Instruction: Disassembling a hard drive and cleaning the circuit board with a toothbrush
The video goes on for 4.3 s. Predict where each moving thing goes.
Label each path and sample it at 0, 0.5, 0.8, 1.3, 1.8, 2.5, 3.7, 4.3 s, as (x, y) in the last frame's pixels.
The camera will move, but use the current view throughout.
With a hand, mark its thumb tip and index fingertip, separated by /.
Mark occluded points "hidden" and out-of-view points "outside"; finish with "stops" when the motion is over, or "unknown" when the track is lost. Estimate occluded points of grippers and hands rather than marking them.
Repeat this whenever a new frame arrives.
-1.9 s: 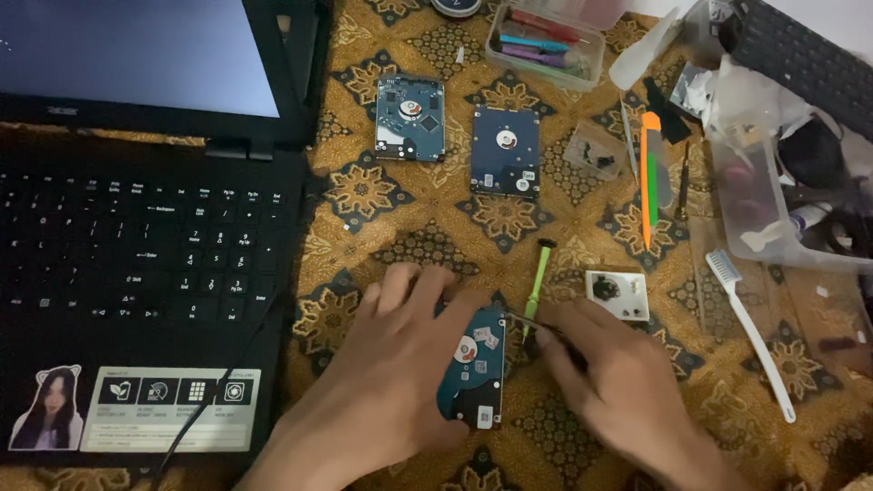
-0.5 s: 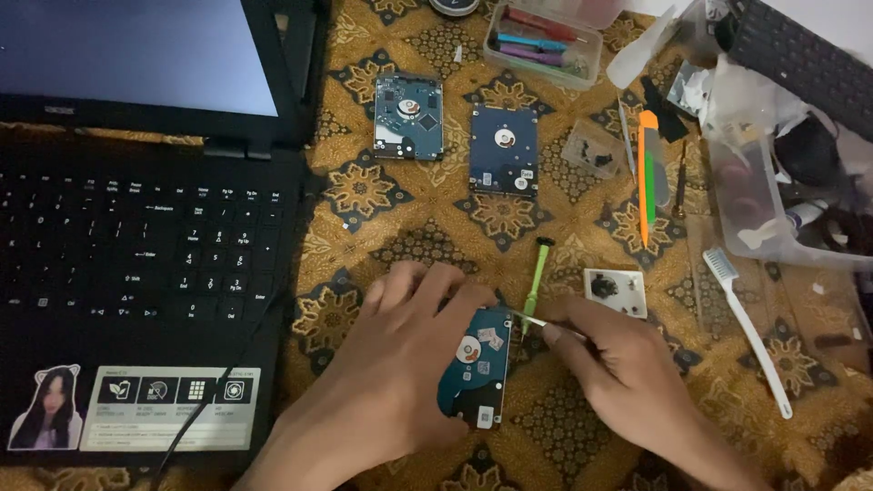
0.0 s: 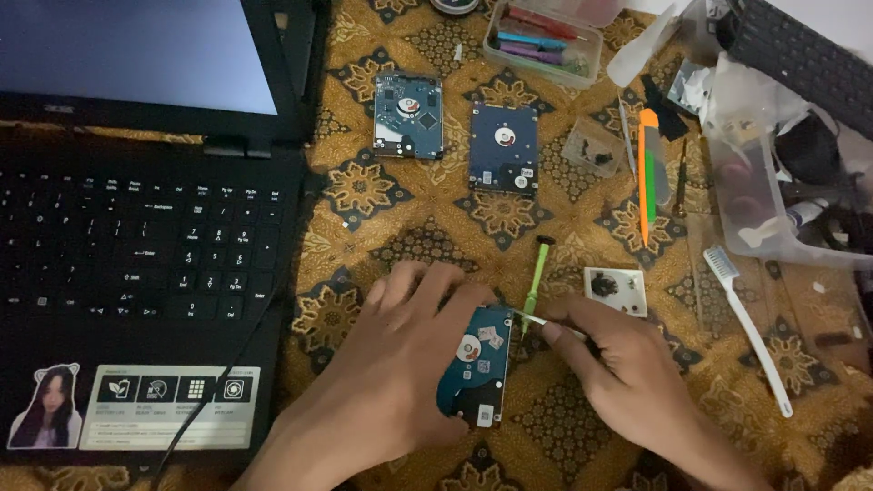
black hard drive body: (475, 374) (473, 373) (471, 378) (464, 363) (494, 368) (463, 361) (454, 359) (453, 358)
blue circuit board: (475, 349) (473, 350) (471, 355) (462, 341) (493, 345) (463, 340) (452, 337) (454, 336)
metal tweezers: (551, 326) (556, 333) (580, 328) (558, 341) hidden hidden (520, 375) hidden
green screwdriver: (536, 282) (536, 282) (536, 282) (536, 282) (536, 282) (533, 280) (513, 278) (501, 298)
left hand: (488, 424)/(501, 294) (473, 428)/(492, 300) (481, 433)/(497, 302) (483, 427)/(485, 293) (521, 448)/(514, 272) (491, 437)/(478, 286) (479, 423)/(450, 288) (472, 413)/(452, 291)
right hand: (548, 327)/(535, 320) (577, 357)/(563, 332) (593, 342)/(576, 337) (553, 386)/(574, 341) (513, 357)/(497, 310) (534, 319)/(527, 299) (501, 300)/(520, 249) (498, 325)/(512, 264)

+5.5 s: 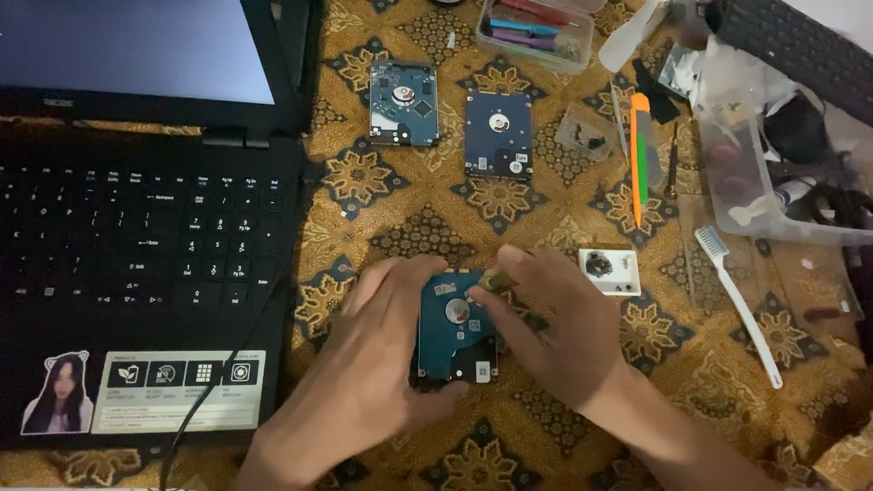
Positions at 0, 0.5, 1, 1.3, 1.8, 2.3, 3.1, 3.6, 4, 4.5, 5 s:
green screwdriver: (496, 280) (492, 283) (497, 280) (496, 278) (494, 274) (492, 270) (487, 263) stops
right hand: (479, 298)/(491, 271) (480, 298)/(489, 279) (478, 297)/(490, 268) (486, 305)/(471, 300) (485, 299)/(496, 251) (479, 292)/(482, 244) (501, 291)/(504, 232) (488, 294)/(499, 235) (493, 283)/(478, 264) (489, 287)/(483, 260) (492, 288)/(505, 229)

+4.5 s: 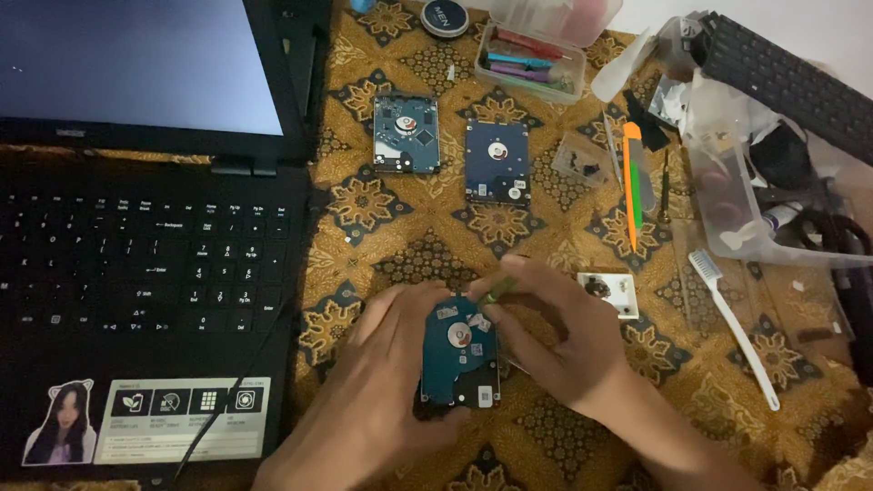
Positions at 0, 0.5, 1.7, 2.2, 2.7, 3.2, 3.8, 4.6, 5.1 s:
green screwdriver: (498, 289) (496, 292) (533, 276) (484, 287) (477, 285) (472, 278) (709, 236) (648, 252) (645, 249)
right hand: (491, 311)/(485, 286) (495, 314)/(508, 258) (511, 290)/(495, 294) (468, 332)/(475, 322) (464, 327)/(472, 320) (464, 320)/(470, 307) (690, 295)/(690, 295) (625, 299)/(627, 285) (631, 292)/(627, 291)

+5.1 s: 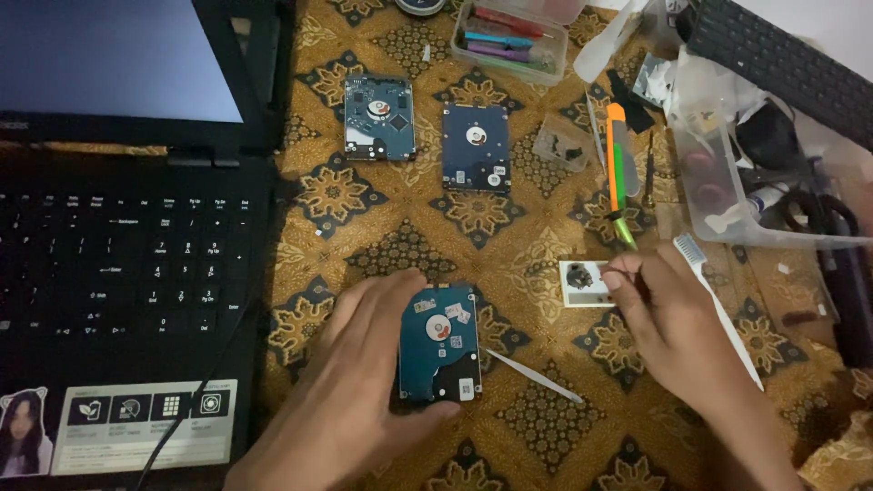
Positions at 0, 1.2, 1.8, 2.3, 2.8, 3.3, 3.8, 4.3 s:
black hard drive body: (439, 348) (436, 351) (432, 361) (430, 378) stops
blue circuit board: (438, 329) (436, 331) (432, 341) (431, 355) stops
metal tweezers: (535, 375) (535, 375) (507, 369) (498, 327) (497, 326) (498, 324) stops
green screwdriver: (626, 236) (543, 329) (497, 298) stops
left hand: (466, 409)/(424, 277) (467, 414)/(437, 280) (450, 425)/(429, 287) (460, 435)/(442, 295) (454, 435)/(444, 296) (451, 436)/(436, 286) (447, 436)/(442, 289) (458, 436)/(454, 297)
right hand: (614, 281)/(610, 279) (563, 392)/(532, 345) (507, 392)/(504, 356) (511, 351)/(503, 325) (515, 350)/(500, 320) (504, 342)/(503, 318) (504, 338)/(502, 319) (504, 338)/(503, 309)

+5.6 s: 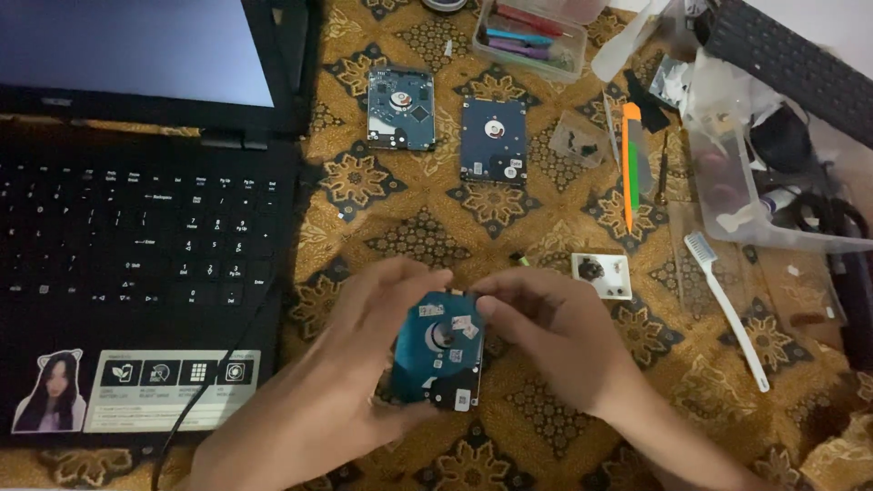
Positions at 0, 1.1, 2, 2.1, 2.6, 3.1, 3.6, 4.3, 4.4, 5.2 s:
black hard drive body: (439, 359) (449, 389) stops
blue circuit board: (438, 337) (510, 318) (511, 349) (510, 349) (493, 320) (448, 321) (418, 311) (428, 297) (431, 298) (436, 304)
white toothbrush: (728, 308) (728, 308) (728, 308) (728, 308) (728, 308) (728, 308) (719, 297) (752, 301) (777, 307) (531, 296)
left hand: (455, 414)/(454, 274) (440, 325)/(467, 312) (449, 346)/(466, 344) (453, 349)/(469, 347) (451, 364)/(471, 332) (390, 292)/(472, 257) (351, 239)/(447, 248) (384, 236)/(456, 251) (389, 237)/(461, 255) (401, 239)/(475, 264)
right hand: (480, 303)/(466, 307) (571, 327)/(570, 313) (585, 394)/(586, 357) (579, 400)/(583, 363) (567, 375)/(561, 310) (505, 358)/(518, 329) (706, 314)/(723, 311) (744, 314)/(743, 333) (774, 319)/(766, 346) (528, 311)/(534, 299)

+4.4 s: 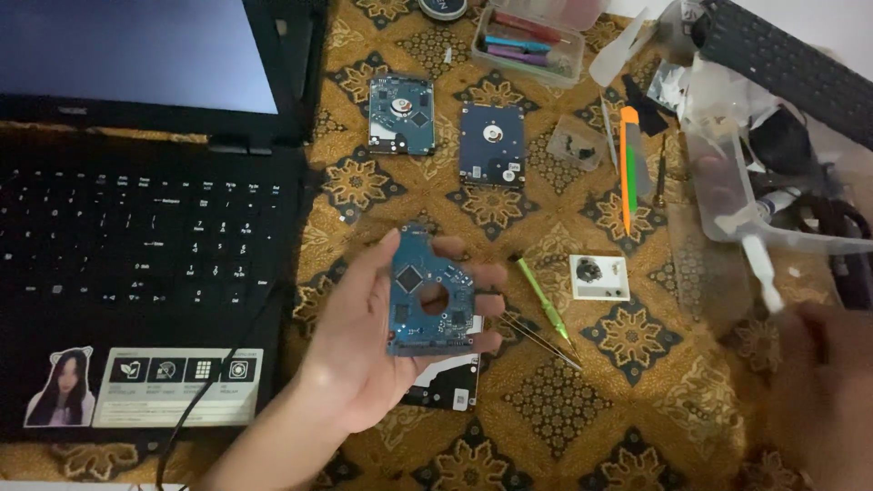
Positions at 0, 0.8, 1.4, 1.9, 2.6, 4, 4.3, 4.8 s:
white toothbrush: (776, 307) (519, 292) (534, 272) (536, 271) (500, 316) (509, 308) (538, 301) (546, 287)
left hand: (389, 236)/(459, 254) (400, 238)/(473, 263) (396, 241)/(469, 249) (401, 240)/(471, 251) (417, 248)/(497, 259) (409, 245)/(491, 258) (404, 244)/(486, 251) (393, 240)/(480, 243)
right hand: (773, 319)/(766, 346) (525, 309)/(531, 297) (553, 294)/(549, 273) (546, 292)/(541, 272) (506, 344)/(503, 325) (509, 324)/(514, 313) (543, 305)/(531, 308) (553, 305)/(550, 296)

